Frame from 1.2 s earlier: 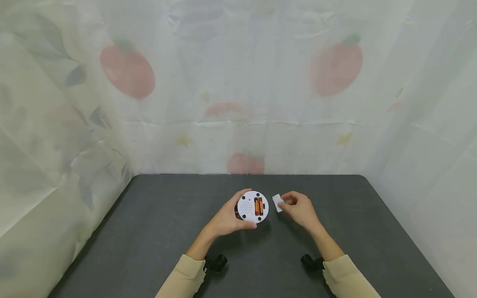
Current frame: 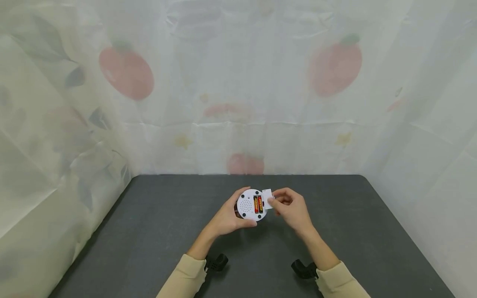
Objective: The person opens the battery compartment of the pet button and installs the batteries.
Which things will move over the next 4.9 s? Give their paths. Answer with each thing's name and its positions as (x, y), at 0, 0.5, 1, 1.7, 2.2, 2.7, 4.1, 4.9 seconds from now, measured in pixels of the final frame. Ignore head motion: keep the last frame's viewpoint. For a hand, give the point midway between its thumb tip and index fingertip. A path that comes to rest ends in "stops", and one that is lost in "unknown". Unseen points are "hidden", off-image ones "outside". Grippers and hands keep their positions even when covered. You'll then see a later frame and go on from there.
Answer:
small white battery cover: (268, 199) (261, 204) (259, 206) (260, 207) (261, 209) (262, 209) hidden hidden
right hand: (265, 199) (258, 204) (256, 206) (260, 205) stops

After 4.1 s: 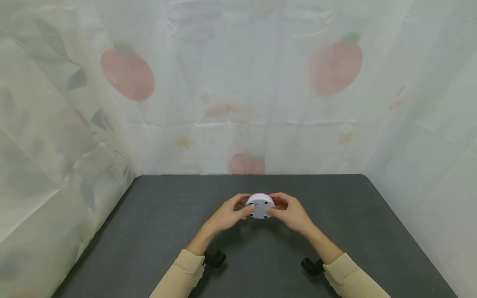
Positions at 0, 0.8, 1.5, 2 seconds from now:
left hand: (248, 202) (250, 203) (251, 210) (251, 212)

